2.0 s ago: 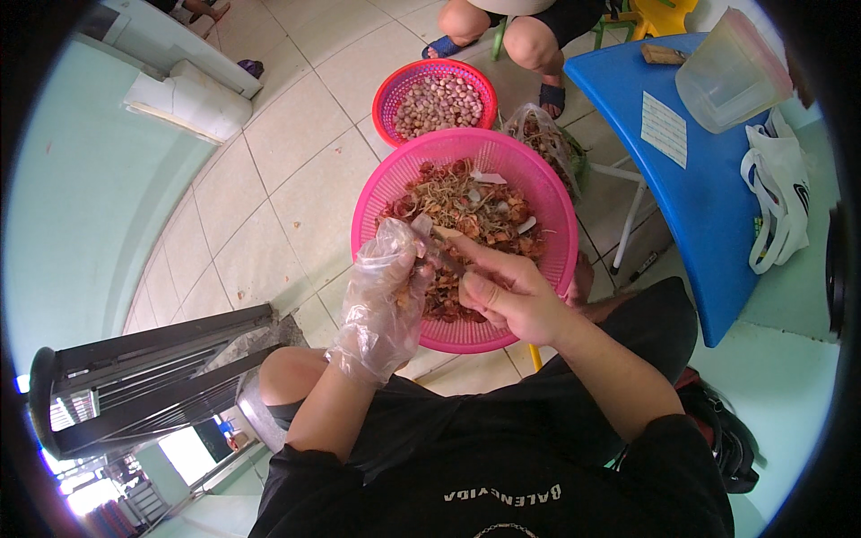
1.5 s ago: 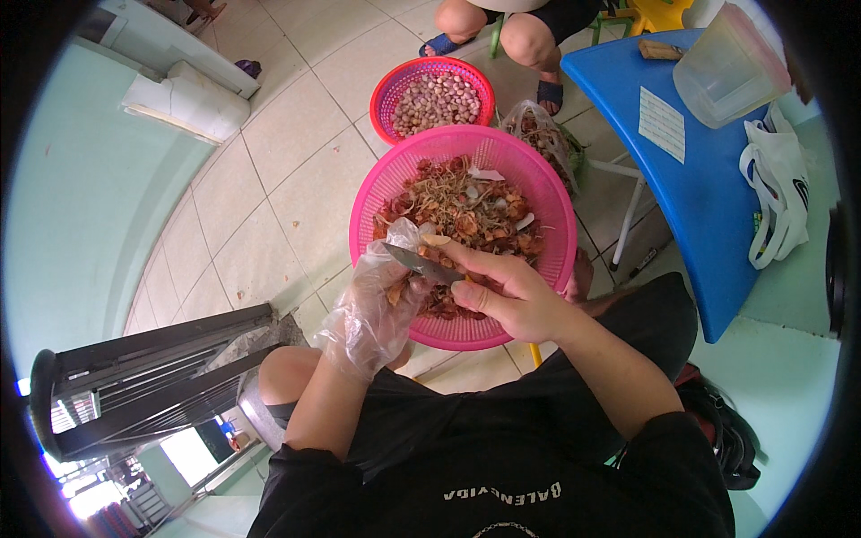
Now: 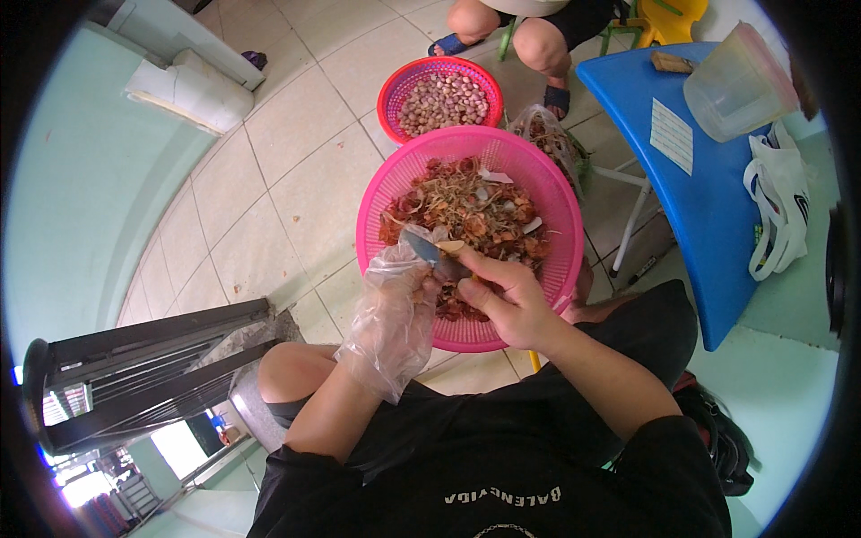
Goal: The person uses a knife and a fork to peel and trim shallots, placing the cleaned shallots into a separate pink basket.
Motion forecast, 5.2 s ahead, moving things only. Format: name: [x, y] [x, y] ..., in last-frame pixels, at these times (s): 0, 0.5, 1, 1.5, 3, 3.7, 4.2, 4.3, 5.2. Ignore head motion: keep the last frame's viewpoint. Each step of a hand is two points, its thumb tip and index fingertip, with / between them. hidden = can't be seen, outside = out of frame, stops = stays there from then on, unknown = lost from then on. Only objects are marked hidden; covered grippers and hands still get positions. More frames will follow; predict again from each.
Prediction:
yellow-handled paring knife: [441, 261] [448, 275] [447, 261] [445, 266] [447, 275] [458, 270] [454, 258] [459, 258] [498, 212]
small shallot: [432, 268] [424, 268] [424, 259] [418, 261] [412, 268] [428, 259] [431, 248] [436, 249] [417, 144]
left hand: [426, 257]/[427, 247] [421, 248]/[422, 239] [423, 244]/[421, 236] [420, 250]/[420, 243] [420, 252]/[422, 247] [420, 252]/[422, 243] [421, 242]/[424, 228] [423, 238]/[426, 227] [418, 145]/[425, 133]
right hand: [463, 284]/[445, 246] [464, 289]/[450, 234] [467, 287]/[446, 243] [464, 287]/[447, 234] [465, 295]/[447, 252] [475, 281]/[444, 247] [476, 276]/[447, 242] [475, 274]/[448, 240] [510, 226]/[493, 191]

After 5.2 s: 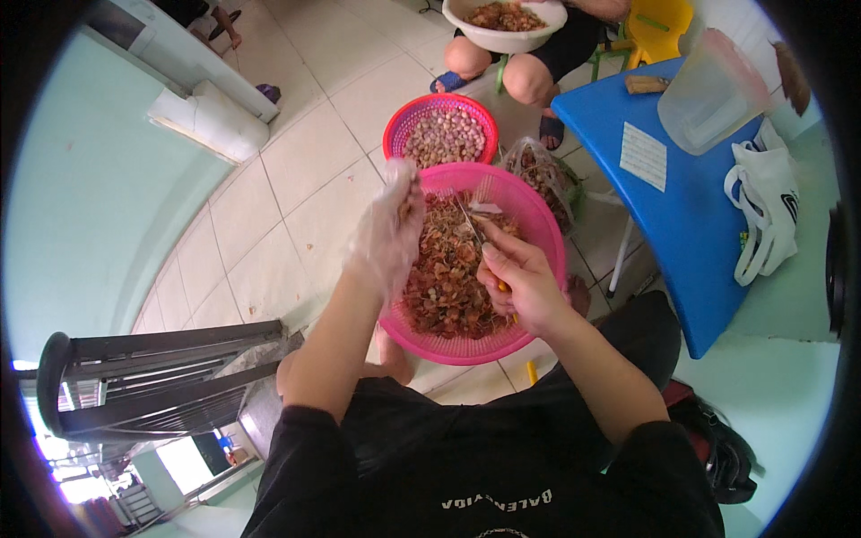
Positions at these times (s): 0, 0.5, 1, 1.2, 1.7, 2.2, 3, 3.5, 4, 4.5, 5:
yellow-handled paring knife: [479, 239] [470, 264] [474, 241] [475, 242] [477, 254] [476, 253] [459, 262] [440, 290] [444, 282] [468, 280] [468, 269]
brown-skinned shallot: hidden [382, 237] [414, 256] [414, 261] [410, 281] [423, 239] [416, 241] [427, 275] [433, 274] [453, 277] [451, 270]
left hand: [411, 182]/[418, 172] [363, 224]/[386, 203] [405, 250]/[409, 227] [396, 246]/[422, 219] [411, 240]/[434, 219] [413, 245]/[431, 235] [411, 247]/[428, 235] [435, 275]/[443, 244] [436, 277]/[450, 255] [435, 272]/[444, 264] [432, 275]/[441, 267]
right hand: [487, 251]/[475, 221] [488, 288]/[481, 234] [483, 273]/[471, 220] [481, 271]/[472, 220] [478, 274]/[474, 238] [474, 274]/[470, 242] [467, 287]/[459, 250] [457, 300]/[436, 270] [457, 292]/[436, 275] [455, 296]/[447, 270] [455, 289]/[453, 266]

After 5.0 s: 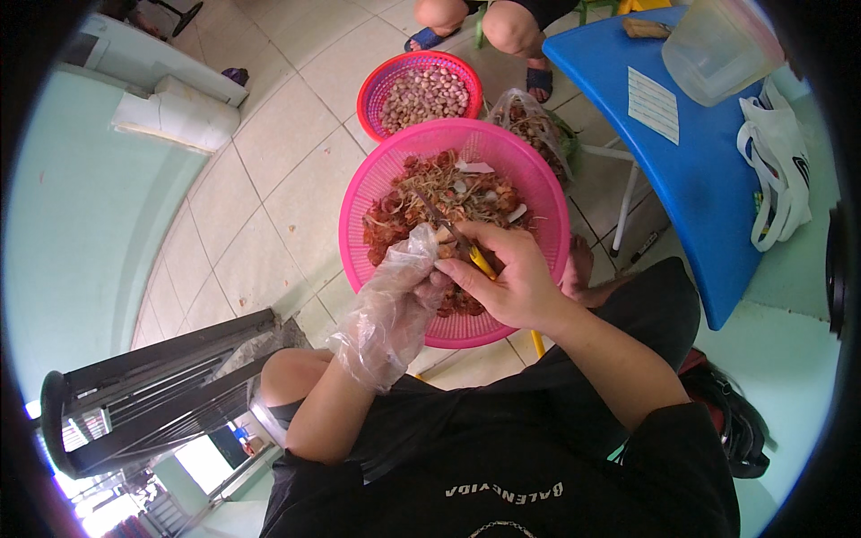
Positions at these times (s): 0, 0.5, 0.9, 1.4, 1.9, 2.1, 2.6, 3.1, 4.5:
yellow-handled paring knife: [461, 242] [430, 259] [429, 255] [441, 237] [435, 237] [437, 240] [424, 257] [429, 263] [442, 269]
brown-skinned shallot: [443, 242] [423, 251] [423, 255] [438, 246] [429, 243] [428, 243] [410, 244] [417, 248] [426, 249]
left hand: [420, 251]/[430, 240] [401, 240]/[413, 231] [406, 244]/[413, 232] [428, 244]/[429, 240] [416, 238]/[423, 229] [410, 239]/[420, 229] [389, 232]/[402, 218] [408, 245]/[416, 228] [406, 245]/[416, 244]
right hand: [449, 267]/[443, 239] [450, 279]/[434, 221] [448, 278]/[431, 238] [454, 257]/[433, 241] [448, 261]/[429, 236] [447, 263]/[429, 236] [448, 279]/[428, 236] [447, 288]/[432, 237] [456, 274]/[431, 226]

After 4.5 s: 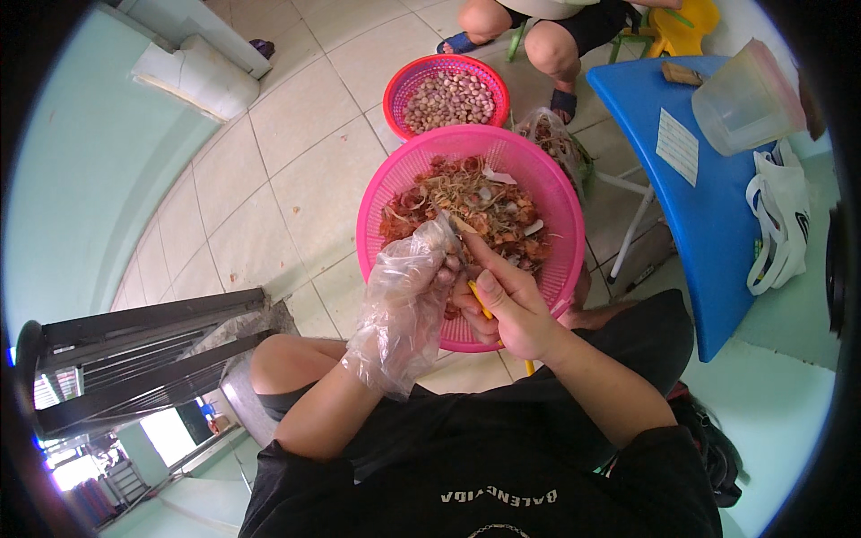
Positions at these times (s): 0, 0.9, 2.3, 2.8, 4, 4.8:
brown-skinned shallot: [452, 249] [451, 249] [435, 251] [435, 249] [450, 247] [435, 248]
left hand: [433, 242]/[443, 242] [438, 249]/[444, 248] [426, 245]/[430, 232] [422, 241]/[422, 230] [442, 258]/[450, 262] [415, 244]/[430, 237]
right hand: [484, 277]/[458, 227] [477, 272]/[456, 230] [468, 287]/[447, 243] [472, 283]/[448, 242] [477, 275]/[450, 232] [466, 286]/[441, 240]

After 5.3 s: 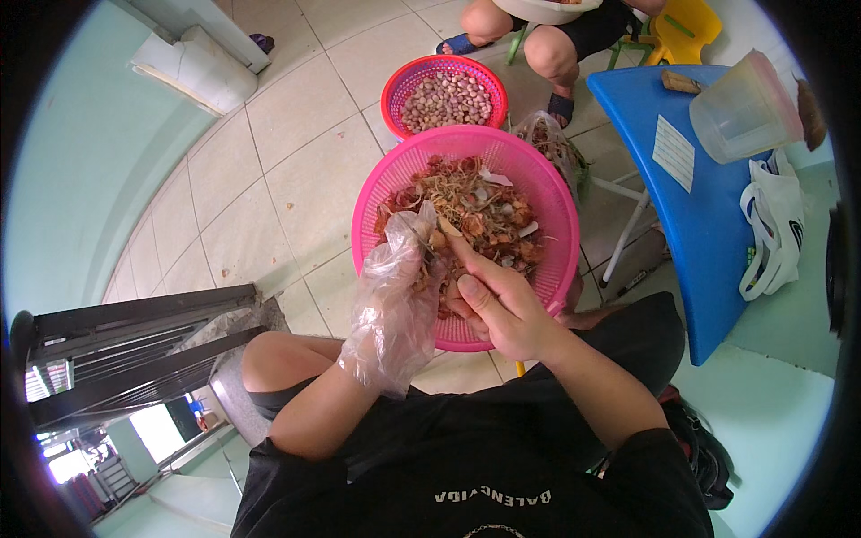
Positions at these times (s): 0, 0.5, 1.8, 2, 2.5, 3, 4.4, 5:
yellow-handled paring knife: [451, 272] [459, 268] [451, 283] [450, 283] [451, 287] [451, 288] [447, 297] [451, 295]
brown-skinned shallot: [436, 241] [437, 248] [434, 257] [433, 256] [435, 261] [423, 264] stops
left hand: [408, 239]/[420, 218] [414, 238]/[429, 207] [423, 251]/[441, 242] [422, 252]/[437, 245] [428, 258]/[428, 252] [430, 264]/[421, 275] [416, 256]/[408, 227] [413, 255]/[410, 226]
right hand: [461, 280]/[446, 227] [470, 282]/[451, 224] [465, 297]/[442, 242] [466, 297]/[442, 241] [466, 305]/[439, 247] [471, 301]/[440, 250] [468, 313]/[432, 261] [472, 308]/[432, 260]

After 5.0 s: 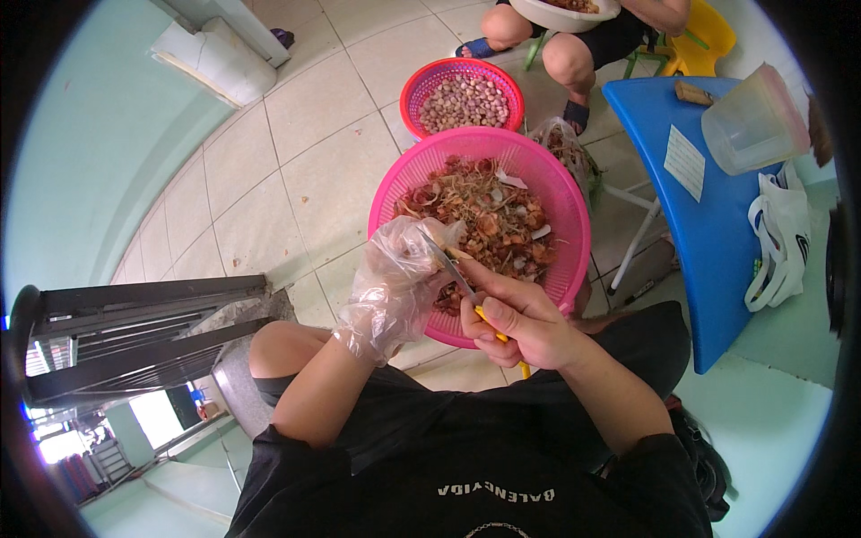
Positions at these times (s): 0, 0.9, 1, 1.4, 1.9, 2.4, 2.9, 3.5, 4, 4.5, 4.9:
left hand: [431, 249]/[428, 221] [441, 247]/[431, 242] [435, 254]/[435, 223] [442, 248]/[442, 236] [437, 244]/[436, 232] [437, 247]/[450, 230] [435, 240]/[437, 238] [438, 243]/[444, 237] [440, 235]/[438, 227] [435, 252]/[447, 224] [448, 256]/[457, 231]
right hand: [487, 302]/[450, 255] [482, 298]/[453, 247] [478, 304]/[453, 249] [474, 308]/[452, 259] [471, 308]/[452, 252] [477, 302]/[451, 251] [491, 299]/[449, 256] [485, 291]/[455, 245] [469, 303]/[457, 234] [479, 303]/[459, 248] [494, 295]/[454, 253]

